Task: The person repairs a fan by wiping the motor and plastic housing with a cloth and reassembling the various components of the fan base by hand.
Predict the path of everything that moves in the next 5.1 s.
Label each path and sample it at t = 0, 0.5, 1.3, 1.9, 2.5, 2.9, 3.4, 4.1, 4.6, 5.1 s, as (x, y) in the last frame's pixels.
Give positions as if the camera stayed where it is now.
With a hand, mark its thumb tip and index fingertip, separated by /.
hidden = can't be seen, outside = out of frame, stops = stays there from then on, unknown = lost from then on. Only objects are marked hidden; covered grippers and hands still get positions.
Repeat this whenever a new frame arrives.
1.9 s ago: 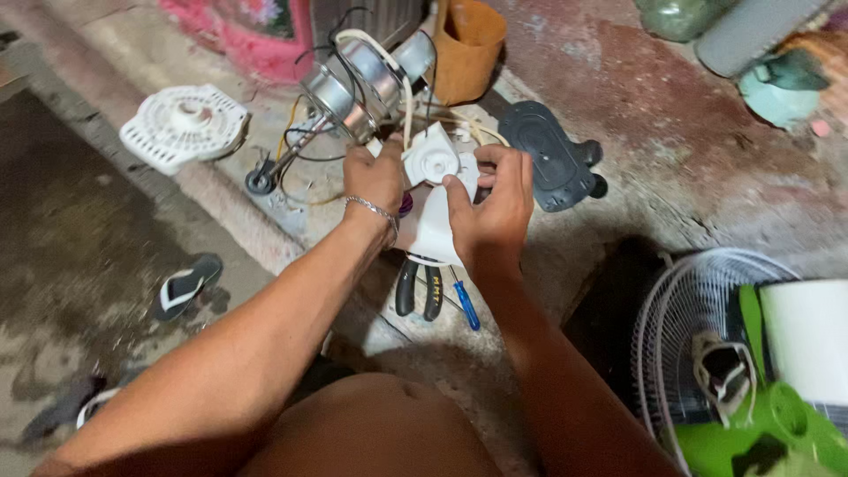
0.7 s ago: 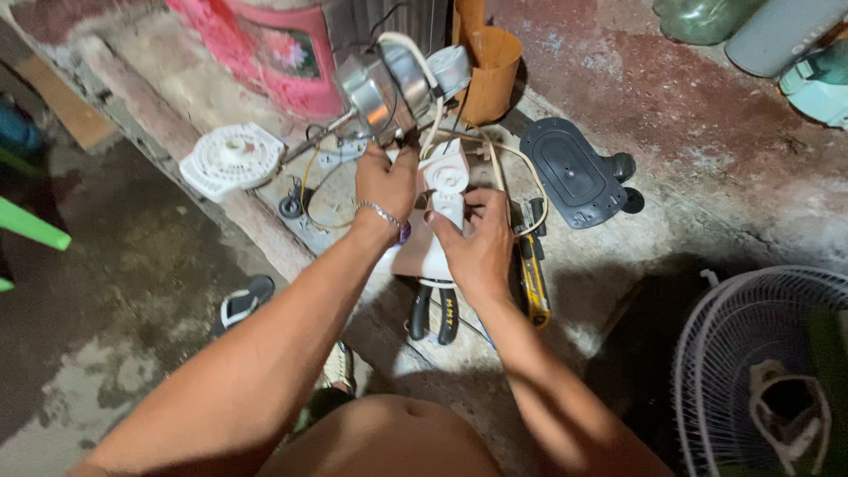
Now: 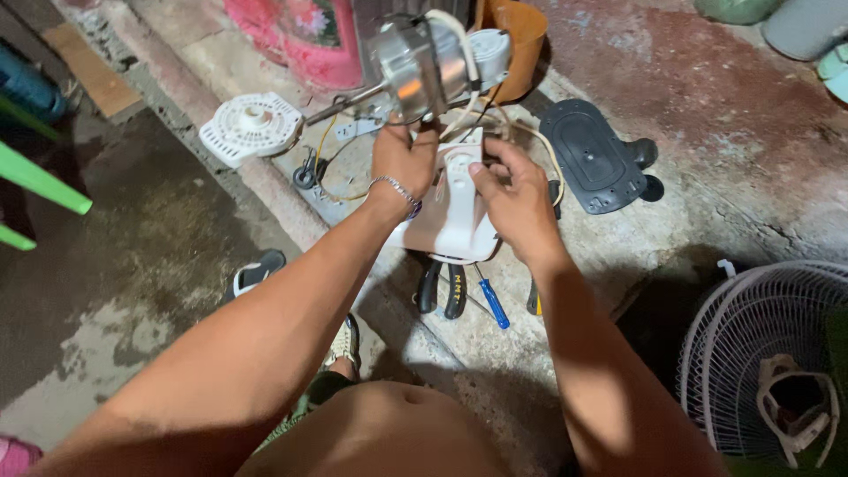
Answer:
white fan base with motor: (457, 179) (455, 180) (456, 182) (456, 173) (451, 160) (465, 145) (469, 159) (448, 137) (471, 199) (464, 173)
left hand: (429, 131)/(431, 123) (432, 129)/(442, 113) (438, 131)/(437, 129) (436, 109)/(420, 115) (418, 101)/(417, 122) (429, 100)/(447, 108) (392, 132)/(418, 127) (375, 111)/(396, 71) (434, 176)/(453, 180) (442, 173)/(454, 173)
right hand: (473, 167)/(475, 144) (461, 176)/(476, 141) (478, 146)/(464, 151) (433, 206)/(468, 163) (438, 187)/(471, 129) (451, 173)/(488, 117) (479, 186)/(494, 129) (425, 204)/(452, 152) (458, 221)/(466, 177) (476, 204)/(464, 127)

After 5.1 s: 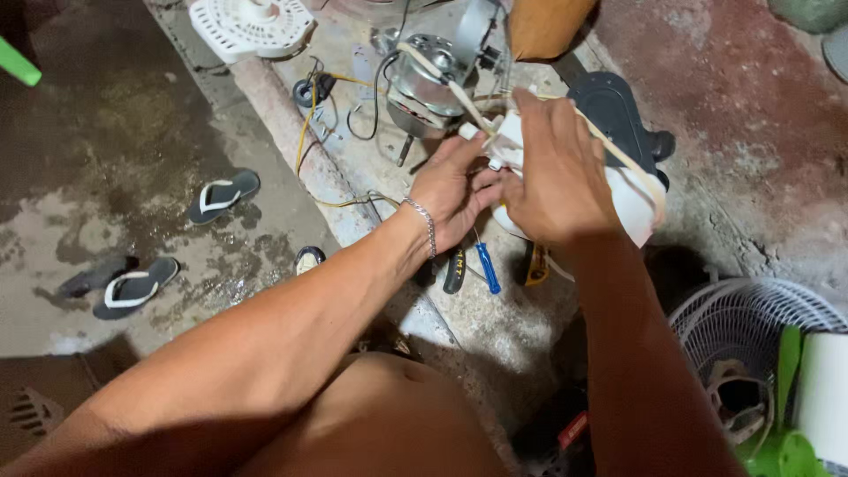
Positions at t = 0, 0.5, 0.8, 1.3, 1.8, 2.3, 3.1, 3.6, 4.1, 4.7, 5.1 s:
white fan base with motor: (506, 143) (547, 128) (513, 153) (482, 159) (478, 148) (457, 131) (454, 123) (453, 126) (446, 118) (448, 111) (459, 110)
bolt with white knob: hidden hidden hidden hidden (537, 99) (574, 100) (535, 106) (502, 101) (471, 98) (465, 83) (465, 83)
left hand: (479, 137)/(490, 140) (516, 68)/(522, 76) (500, 94)/(507, 95) (459, 98)/(463, 105) (457, 89)/(456, 101) (432, 70)/(431, 82) (422, 52)/(424, 60) (422, 53)/(422, 61) (415, 44)/(418, 55) (420, 35)/(420, 42) (426, 38)/(425, 43)
right hand: (514, 181)/(525, 91) (535, 142)/(604, 23) (503, 155)/(559, 57) (516, 128)/(516, 96) (546, 104)/(541, 80) (569, 100)/(584, 89) (524, 106)/(532, 83) (500, 114)/(505, 79) (476, 117)/(475, 86) (450, 103)/(458, 76) (459, 101)/(480, 50)

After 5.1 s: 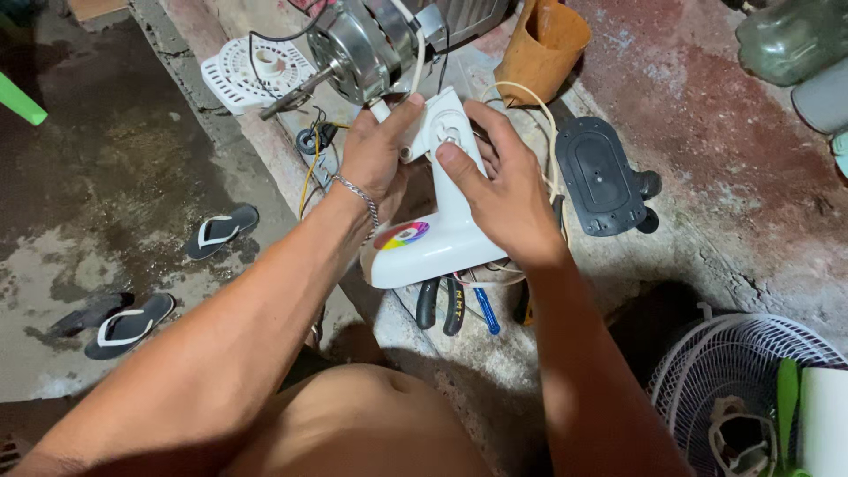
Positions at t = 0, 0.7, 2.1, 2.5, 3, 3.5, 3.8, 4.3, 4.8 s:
white fan base with motor: (445, 159) (441, 152) (463, 194) (462, 193) (456, 188) (452, 193) (457, 190) stops
bolt with white knob: (449, 136) (444, 128) (498, 192) (493, 187) (485, 175) stops
left hand: (414, 96)/(414, 99) (410, 79)/(411, 75) (457, 152)/(456, 146) (453, 157)/(459, 145) (457, 142)/(460, 144) (449, 138)/(451, 146) (455, 135)/(458, 140) stops
right hand: (444, 153)/(463, 107) (441, 147)/(459, 94) (510, 194)/(495, 211) (496, 197)/(493, 197) (481, 184)/(489, 158) (471, 189)/(489, 172) (481, 186)/(491, 172) (468, 190)/(491, 157) (474, 183)/(492, 158)

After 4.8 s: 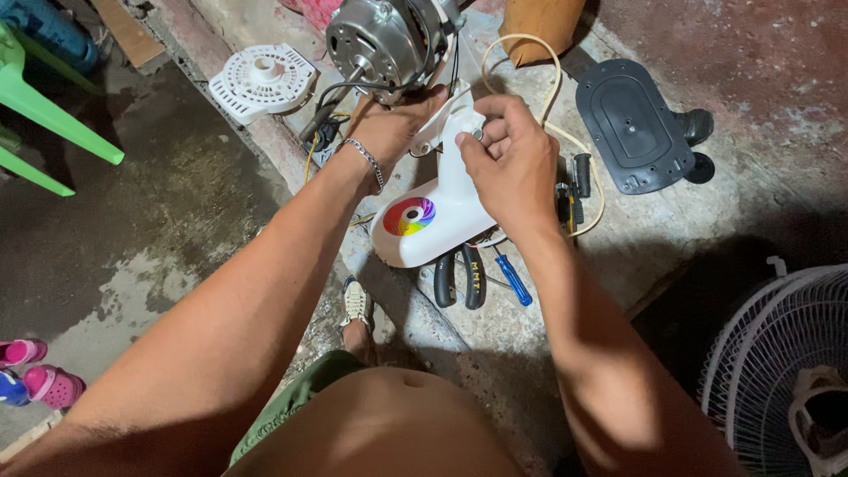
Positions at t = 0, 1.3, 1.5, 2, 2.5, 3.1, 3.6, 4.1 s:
white fan base with motor: (453, 148) (468, 150) (462, 157) (459, 158) (479, 161) (497, 163) (531, 174) (525, 222)
bolt with white knob: (474, 131) (486, 127) (477, 138) (472, 136) (493, 130) (499, 133) (505, 136) hidden
left hand: (443, 96)/(446, 92) (448, 109)/(460, 100) (447, 119)/(455, 106) (441, 115)/(447, 104) (457, 118)/(462, 114) (546, 100)/(498, 100) (506, 128)/(503, 102) (527, 248)/(539, 195)
right hand: (461, 140)/(476, 109) (487, 136)/(484, 95) (485, 148)/(492, 104) (466, 185)/(483, 145) (470, 188)/(501, 133) (508, 114)/(546, 104) (514, 150)/(543, 117) (529, 212)/(523, 186)

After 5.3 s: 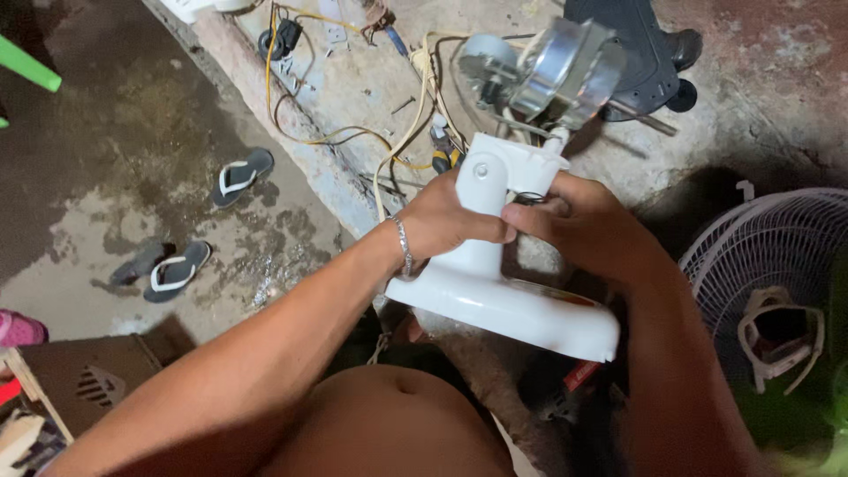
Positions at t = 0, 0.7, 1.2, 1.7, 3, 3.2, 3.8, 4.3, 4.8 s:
white fan base with motor: (484, 199) (347, 131) (331, 121) (380, 148) (524, 215) (520, 214) (346, 167) (334, 174) (347, 190)
black-handled pliers: (444, 150) (444, 150) (444, 150) (444, 150) (444, 150) (444, 150) (444, 150) (444, 150) (529, 130)
left hand: (509, 236)/(513, 198) (353, 172)/(367, 135) (333, 160)/(351, 128) (404, 184)/(400, 149) (522, 265)/(491, 184) (517, 272)/(486, 188) (392, 193)/(349, 144) (371, 205)/(342, 153) (387, 213)/(357, 170)
right hand: (515, 216)/(509, 195) (423, 192)/(434, 177) (401, 189)/(401, 163) (500, 192)/(493, 169) (532, 232)/(534, 186) (534, 207)/(531, 173) (465, 171)/(479, 146) (461, 174)/(483, 162) (538, 114)/(545, 115)

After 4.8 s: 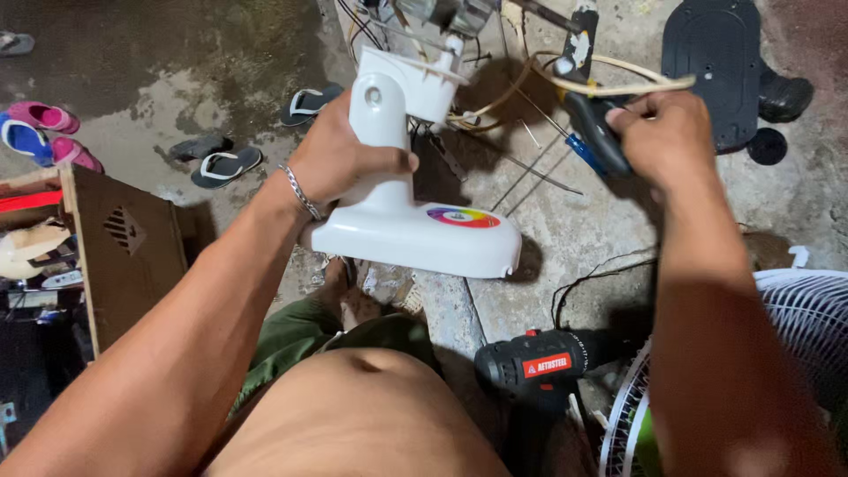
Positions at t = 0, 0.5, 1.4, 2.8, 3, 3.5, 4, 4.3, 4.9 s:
white fan base with motor: (379, 126) (443, 142) (444, 107) (440, 121) (441, 121) (431, 88) (434, 69) (413, 70) (401, 67)
black oval base cover: (713, 69) (713, 69) (641, 15) (547, 40) stops
black-handled pliers: (592, 126) (579, 166) (578, 225) (578, 225) (578, 225) (578, 225) hidden hidden hidden
small metal nut: hidden hidden hidden hidden hidden hidden (442, 18) (389, 27) (386, 31)
left hand: (411, 163)/(398, 110) (465, 184)/(460, 137) (463, 144)/(457, 143) (462, 147)/(453, 152) (468, 145)/(459, 148) (460, 123)/(445, 103) (468, 112)/(448, 74) (453, 109)/(445, 79) (443, 109)/(441, 78)
right hand: (616, 118)/(623, 122) (613, 144)/(618, 141) (638, 93)/(661, 74) (649, 116)/(668, 106) (691, 99)/(715, 82) (705, 80)/(714, 76) (442, 27)/outside (395, 44)/(399, 7) (393, 45)/(398, 14)

